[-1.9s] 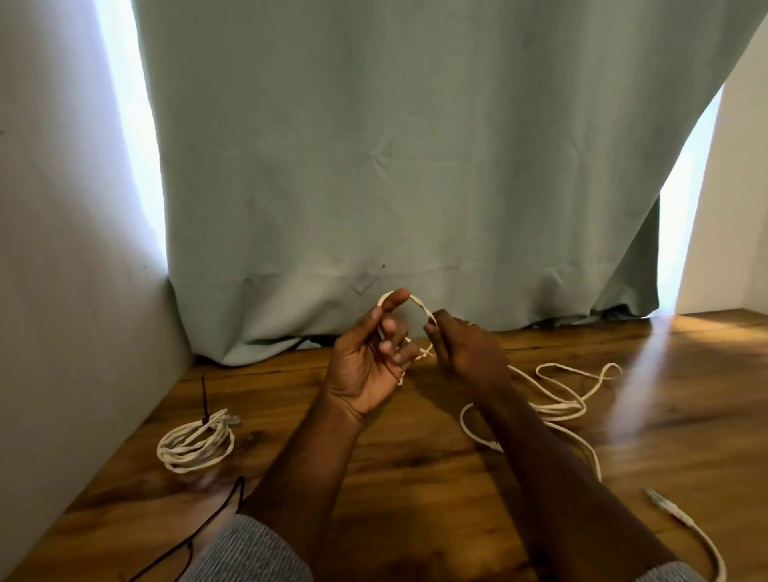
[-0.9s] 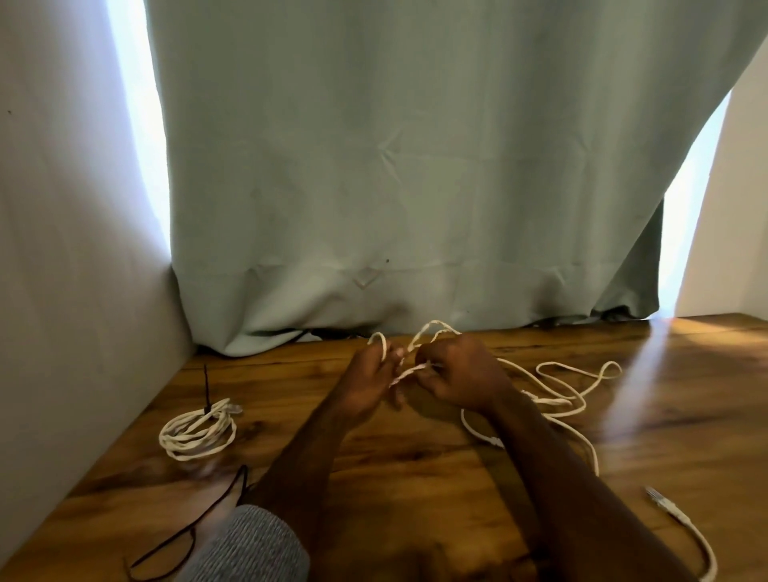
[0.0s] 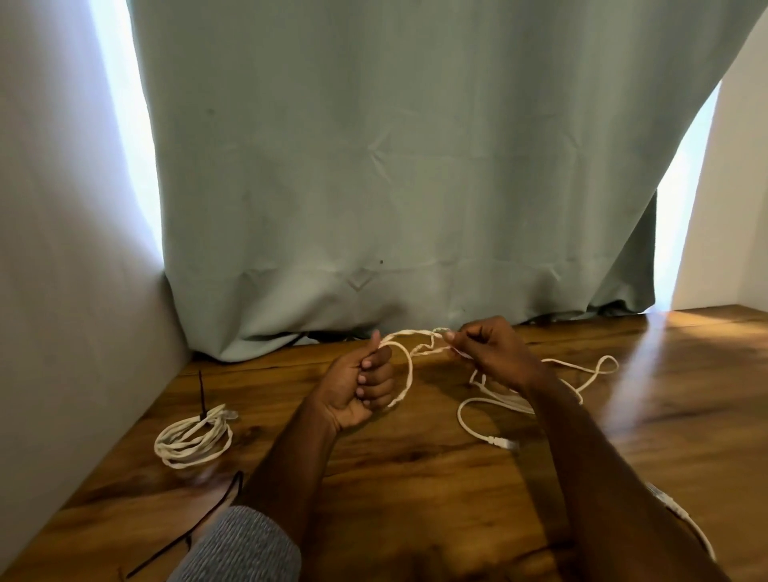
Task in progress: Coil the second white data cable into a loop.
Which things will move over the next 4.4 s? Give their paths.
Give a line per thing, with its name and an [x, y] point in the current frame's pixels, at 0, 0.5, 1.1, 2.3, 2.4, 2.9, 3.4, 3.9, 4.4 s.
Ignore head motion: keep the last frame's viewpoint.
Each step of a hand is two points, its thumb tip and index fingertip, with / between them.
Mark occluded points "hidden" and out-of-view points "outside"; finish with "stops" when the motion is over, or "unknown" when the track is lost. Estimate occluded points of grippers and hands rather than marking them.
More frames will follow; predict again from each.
white data cable: [420, 341] [423, 339] [412, 389] [417, 379] [418, 380] [391, 343] [388, 349] [375, 373] [401, 387]
left hand: [382, 335]/[371, 366] [372, 332]/[362, 361] [390, 347]/[376, 378] [393, 338]/[394, 354] [389, 330]/[394, 356] [361, 322]/[396, 316] [367, 316]/[389, 310] [362, 318]/[370, 318] [388, 342]/[398, 337]
right hand: [448, 333]/[449, 354] [434, 349]/[443, 371] [401, 341]/[397, 338] [408, 331]/[407, 356] [408, 330]/[409, 356] [411, 334]/[399, 352] [390, 369]/[394, 388] [377, 393]/[382, 396] [405, 392]/[403, 389]

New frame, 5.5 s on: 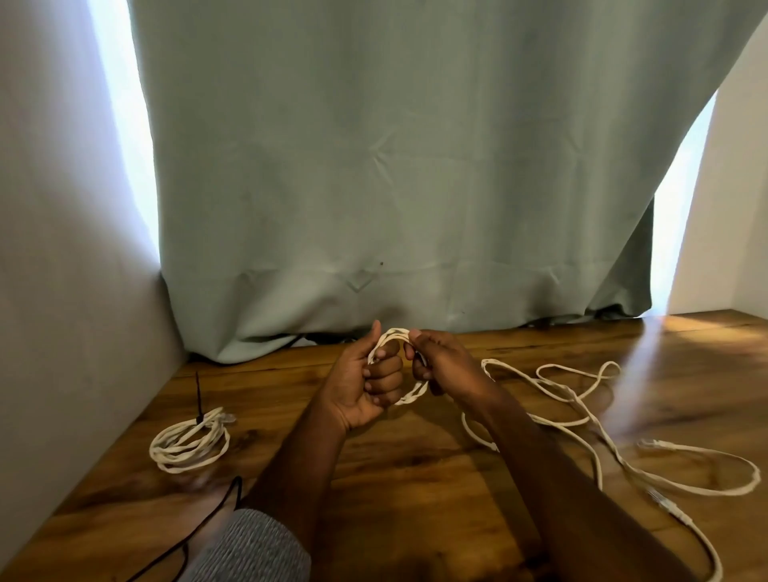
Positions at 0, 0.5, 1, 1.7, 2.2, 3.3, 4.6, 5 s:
white data cable: [402, 360] [402, 369] [408, 367] [398, 360] [389, 342] [361, 348] [418, 373] [413, 356]
left hand: [382, 326]/[384, 357] [381, 338]/[383, 368] [394, 333]/[385, 359] [371, 324]/[391, 346] [357, 314]/[395, 313] [335, 313]/[343, 311] [424, 356]/[420, 380] [406, 346]/[394, 361]
right hand: [414, 328]/[408, 357] [416, 331]/[414, 358] [419, 325]/[412, 361] [418, 336]/[410, 349] [404, 357]/[405, 369] [391, 372]/[390, 359] [427, 342]/[421, 359] [416, 344]/[411, 356]

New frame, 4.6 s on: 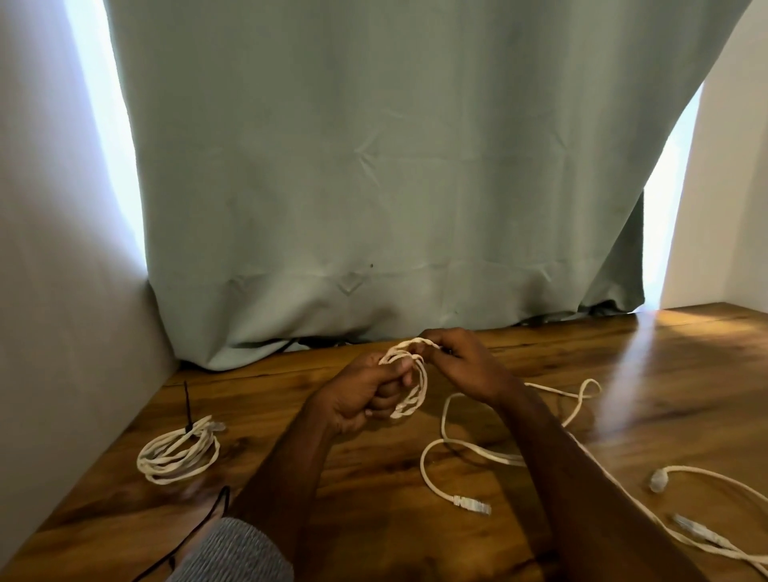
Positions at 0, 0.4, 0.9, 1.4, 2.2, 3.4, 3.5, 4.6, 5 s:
white data cable: [408, 376] [402, 359] [398, 376] [416, 384] [395, 354] [354, 333] [343, 336] [406, 385] [403, 386]
left hand: [413, 358]/[409, 382] [394, 349]/[382, 364] [395, 351]/[392, 367] [413, 361]/[405, 378] [380, 326]/[383, 352] [323, 308]/[346, 301] [317, 309]/[334, 304] [397, 353]/[386, 377] [398, 344]/[392, 370]
right hand: [416, 343]/[411, 361] [405, 346]/[400, 358] [396, 374]/[390, 342] [414, 336]/[419, 360] [406, 321]/[406, 351] [390, 352]/[397, 361] [385, 355]/[393, 360] [384, 345]/[398, 369] [395, 328]/[394, 367]

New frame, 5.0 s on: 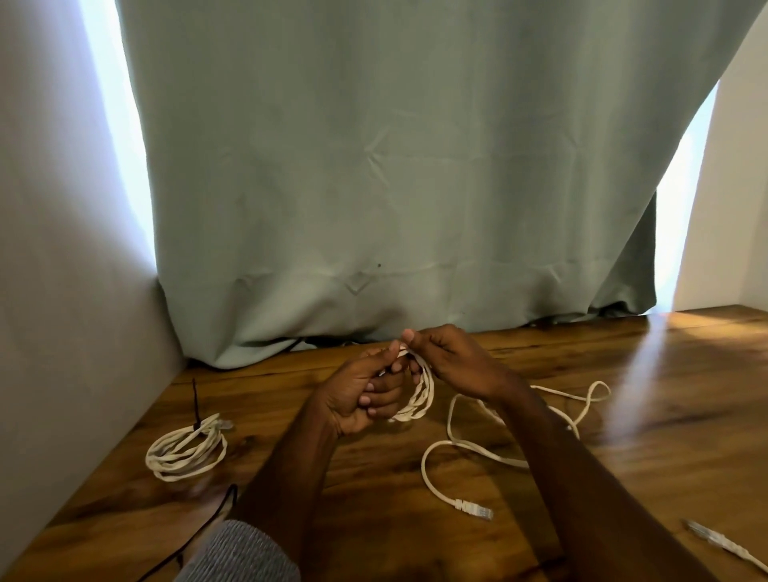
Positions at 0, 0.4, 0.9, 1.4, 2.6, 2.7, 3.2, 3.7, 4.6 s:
white data cable: [412, 386] [408, 386] [394, 394] [377, 350] [359, 328] [366, 330] [409, 386] [377, 353] [394, 345]
left hand: [407, 344]/[401, 371] [404, 348]/[389, 373] [392, 358]/[376, 383] [348, 315]/[359, 337] [369, 323]/[375, 339] [377, 329]/[387, 334] [404, 341]/[397, 376] [337, 312]/[353, 347] [363, 323]/[384, 339]
right hand: [404, 328]/[402, 368] [402, 326]/[404, 369] [419, 339]/[406, 338] [409, 361]/[399, 345] [382, 372]/[376, 357] [376, 378]/[370, 368] [402, 342]/[402, 344] [401, 338]/[383, 347] [408, 320]/[389, 327]

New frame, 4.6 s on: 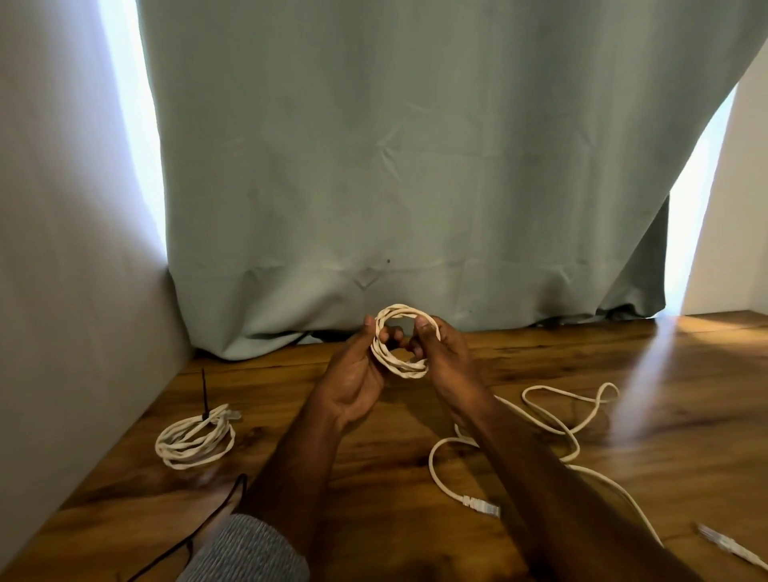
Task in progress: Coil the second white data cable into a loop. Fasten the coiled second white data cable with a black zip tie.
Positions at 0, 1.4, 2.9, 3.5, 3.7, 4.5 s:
white data cable: [404, 341] [397, 362] [136, 478] [214, 415] [294, 379] [370, 386]
black zip tie: [200, 527] [200, 527] outside [248, 421] [338, 350] [363, 330]
left hand: [373, 318]/[395, 335] [394, 318]/[402, 341] [101, 428]/[111, 459] [174, 369]/[195, 390] [247, 344]/[270, 362] [366, 345]/[374, 347]
right hand: [419, 316]/[400, 322] [397, 323]/[401, 347] [218, 485]/[245, 496] [331, 366]/[330, 396] [382, 340]/[381, 371] [377, 362]/[386, 387]

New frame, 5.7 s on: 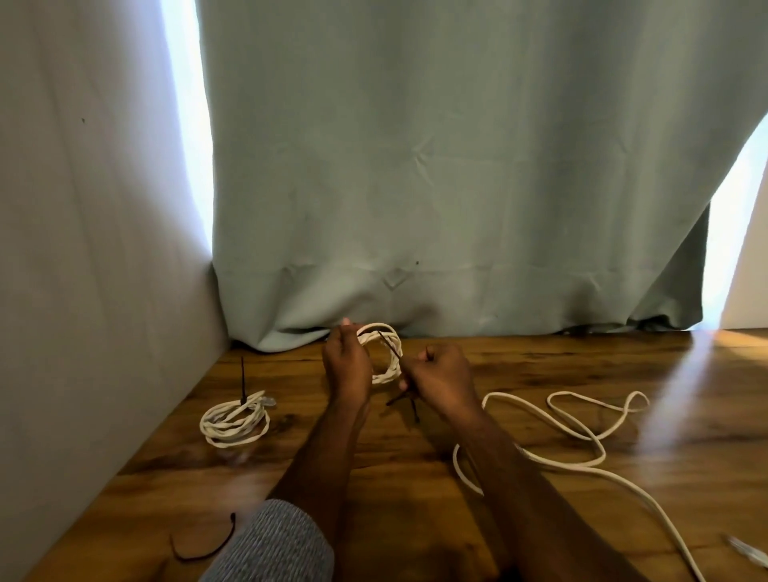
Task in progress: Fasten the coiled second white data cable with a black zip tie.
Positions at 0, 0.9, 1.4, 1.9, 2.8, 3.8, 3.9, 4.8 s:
white data cable: [378, 353] [400, 361] [401, 360] [405, 363] [381, 356] [411, 360] [413, 362] [396, 364]
black zip tie: [397, 356] [393, 360] [399, 369] [404, 372] [379, 360] [406, 332] [410, 334] [384, 330]
left hand: [343, 319]/[365, 328] [381, 336]/[396, 343] [396, 337]/[404, 350] [391, 340]/[398, 354] [360, 334]/[366, 343] [392, 333]/[402, 351] [399, 336]/[406, 352] [381, 336]/[387, 343]
right hand: [406, 363]/[406, 380] [398, 368]/[391, 373] [402, 362]/[393, 365] [405, 366]/[398, 364] [398, 388]/[391, 386] [402, 365]/[397, 367] [407, 367]/[402, 365] [399, 383]/[396, 372]

